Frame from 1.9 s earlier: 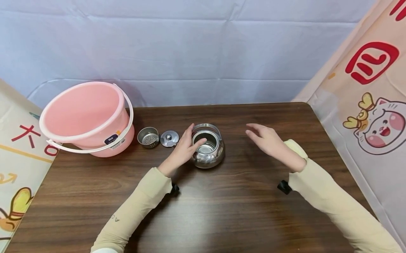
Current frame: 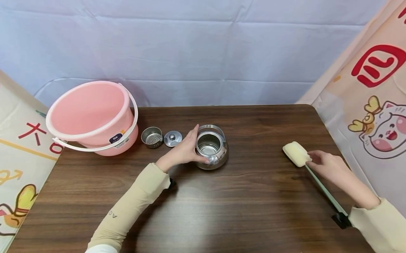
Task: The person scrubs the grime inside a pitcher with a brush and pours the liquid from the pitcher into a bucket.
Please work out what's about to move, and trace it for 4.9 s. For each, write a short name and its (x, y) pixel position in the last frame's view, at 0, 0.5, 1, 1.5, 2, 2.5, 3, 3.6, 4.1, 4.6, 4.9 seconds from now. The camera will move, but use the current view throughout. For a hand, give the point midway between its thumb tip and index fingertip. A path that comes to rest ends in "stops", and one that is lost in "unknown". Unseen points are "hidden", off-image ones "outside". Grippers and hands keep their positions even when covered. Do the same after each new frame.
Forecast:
sponge brush with green handle: (315, 178) (315, 178) (315, 178) (314, 177) (315, 175) (316, 173) (318, 161) (317, 146) (315, 134) (308, 128) (302, 125)
right hand: (310, 158) (317, 168) (320, 177) (322, 184) unknown

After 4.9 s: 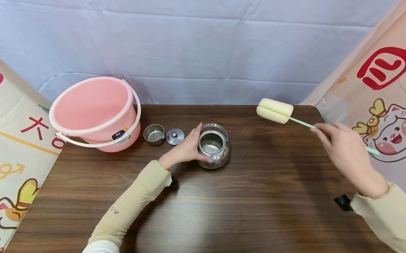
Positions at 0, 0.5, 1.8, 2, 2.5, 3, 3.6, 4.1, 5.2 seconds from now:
sponge brush with green handle: (309, 126) (295, 124) (268, 126) (264, 127) (255, 129) (251, 131) (246, 131) (240, 132) (229, 137)
right hand: (317, 129) (302, 126) (274, 126) (270, 126) (263, 129) (260, 131) (256, 130) (250, 130) (238, 135)

